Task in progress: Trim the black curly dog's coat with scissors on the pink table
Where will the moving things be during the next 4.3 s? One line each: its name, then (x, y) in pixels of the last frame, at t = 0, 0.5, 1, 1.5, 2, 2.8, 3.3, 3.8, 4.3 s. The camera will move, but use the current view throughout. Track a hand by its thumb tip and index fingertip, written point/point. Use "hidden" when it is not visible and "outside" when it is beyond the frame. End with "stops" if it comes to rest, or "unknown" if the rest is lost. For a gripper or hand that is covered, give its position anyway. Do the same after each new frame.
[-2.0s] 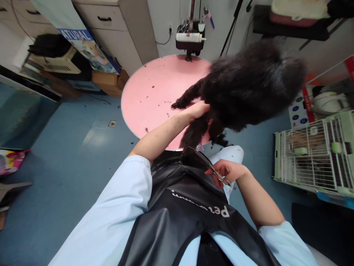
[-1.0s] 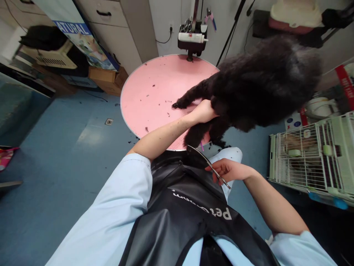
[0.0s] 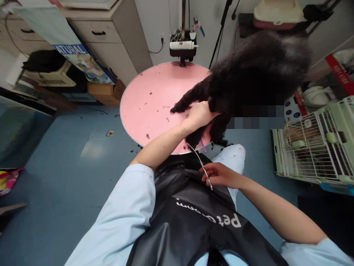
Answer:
curved silver grooming scissors: (202, 165) (208, 167) (199, 157) (199, 152) (213, 155) (204, 164) (204, 156) (208, 157) (202, 160)
black curly dog: (249, 83) (229, 90) (226, 96) (219, 98) (221, 100) (225, 103) (227, 105) stops
left hand: (219, 111)/(213, 114) (217, 119)/(215, 113) (217, 127)/(213, 131) (216, 130)/(217, 132) unknown
right hand: (206, 185)/(200, 176) (212, 179)/(207, 175) (197, 165)/(196, 159) (198, 160)/(197, 155) (210, 153)/(211, 163) (201, 169)/(202, 162) (207, 162)/(206, 155) (213, 160)/(210, 152) (196, 167)/(199, 158)

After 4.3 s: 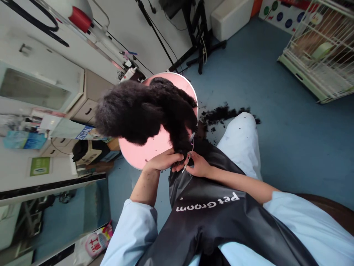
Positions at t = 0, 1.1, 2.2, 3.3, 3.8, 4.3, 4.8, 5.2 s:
curved silver grooming scissors: (189, 157) (189, 149) (186, 159) (185, 143) (191, 187) (199, 155) (195, 181) (193, 178)
purple grooming comb: (191, 137) (191, 137) (191, 137) (184, 137) (181, 171) (180, 152) (193, 157) (185, 164)
black curly dog: (148, 112) (149, 113) (158, 112) (160, 106) (155, 112) (170, 109) (168, 106) (172, 104)
left hand: (183, 159)/(183, 165) (184, 157)/(184, 162) (188, 150)/(183, 164) (166, 144)/(170, 148) (148, 153)/(151, 152) (169, 154)/(171, 155) (174, 156)/(177, 158) (176, 157)/(178, 160)
right hand: (186, 167)/(184, 157) (193, 157)/(191, 154) (181, 169)/(182, 163) (189, 145)/(191, 144) (194, 179)/(197, 184) (188, 154)/(198, 160) (184, 181)/(188, 179) (178, 184)/(182, 181)

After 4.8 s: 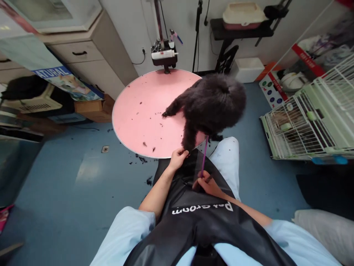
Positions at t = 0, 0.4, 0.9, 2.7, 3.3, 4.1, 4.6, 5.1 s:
curved silver grooming scissors: (207, 180) (210, 176) (221, 175) (197, 166) (198, 156) (192, 167) (214, 173) (221, 169)
purple grooming comb: (204, 158) (202, 164) (218, 164) (186, 152) (185, 140) (192, 160) (218, 166) (225, 161)
black curly dog: (209, 105) (215, 106) (210, 107) (218, 110) (209, 108) (204, 111) (202, 113) (206, 110)
right hand: (196, 176)/(198, 176) (195, 177)/(194, 176) (204, 174)/(203, 174) (205, 164)/(206, 167) (205, 150)/(204, 151) (179, 178)/(182, 176) (200, 177)/(199, 176) (209, 174)/(205, 174)

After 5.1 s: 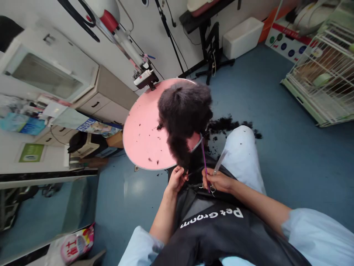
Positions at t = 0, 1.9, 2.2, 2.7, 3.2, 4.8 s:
curved silver grooming scissors: (217, 168) (192, 167) (190, 164) (185, 156) (201, 167) (175, 132)
purple grooming comb: (204, 163) hidden (190, 146) stops
black curly dog: (184, 112) hidden (167, 114) (171, 120) hidden (185, 95)
right hand: (202, 177)/(202, 177) (187, 180)/(188, 171) (185, 178)/(186, 169) (182, 167)/(182, 160) (194, 180)/(195, 172) (162, 145)/(167, 141)

